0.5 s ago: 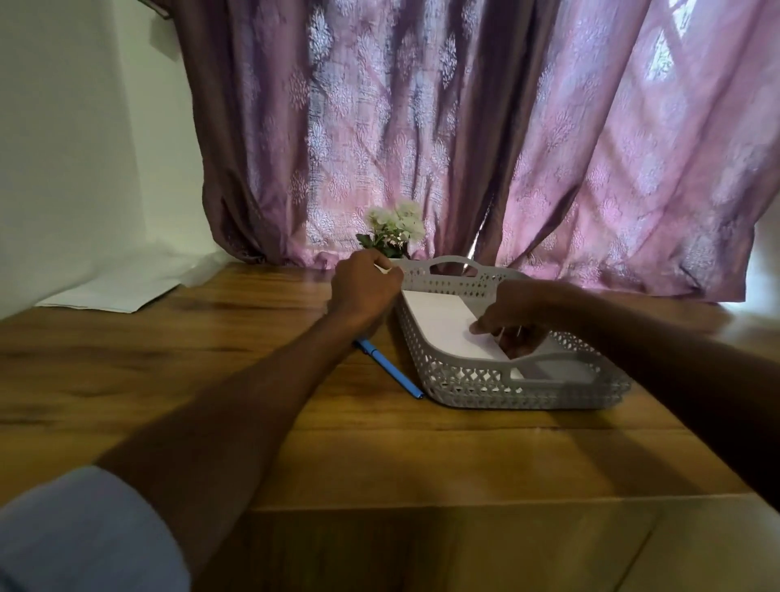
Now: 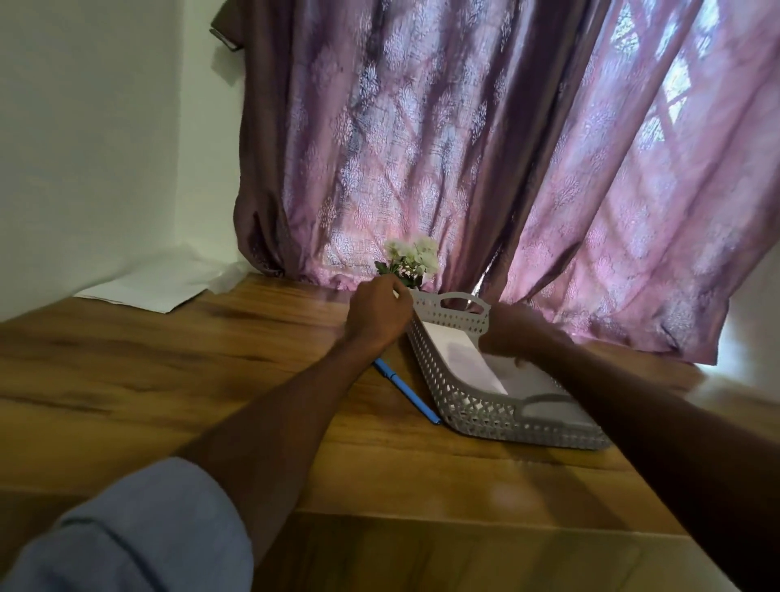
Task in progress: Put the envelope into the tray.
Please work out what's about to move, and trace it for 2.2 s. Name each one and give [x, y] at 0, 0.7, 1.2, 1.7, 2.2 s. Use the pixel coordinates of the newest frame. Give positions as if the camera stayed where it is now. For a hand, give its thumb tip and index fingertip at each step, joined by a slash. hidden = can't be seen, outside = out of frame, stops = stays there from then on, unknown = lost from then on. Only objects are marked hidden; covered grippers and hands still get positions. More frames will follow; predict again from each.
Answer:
left hand: [403, 290]/[405, 296] [305, 338]/[290, 320] [305, 337]/[290, 318] [296, 332]/[273, 332] [289, 333]/[274, 331]
right hand: [484, 345]/[493, 335] [346, 339]/[358, 335] [304, 318]/[320, 311] [377, 350]/[388, 344] [363, 331]/[376, 318]

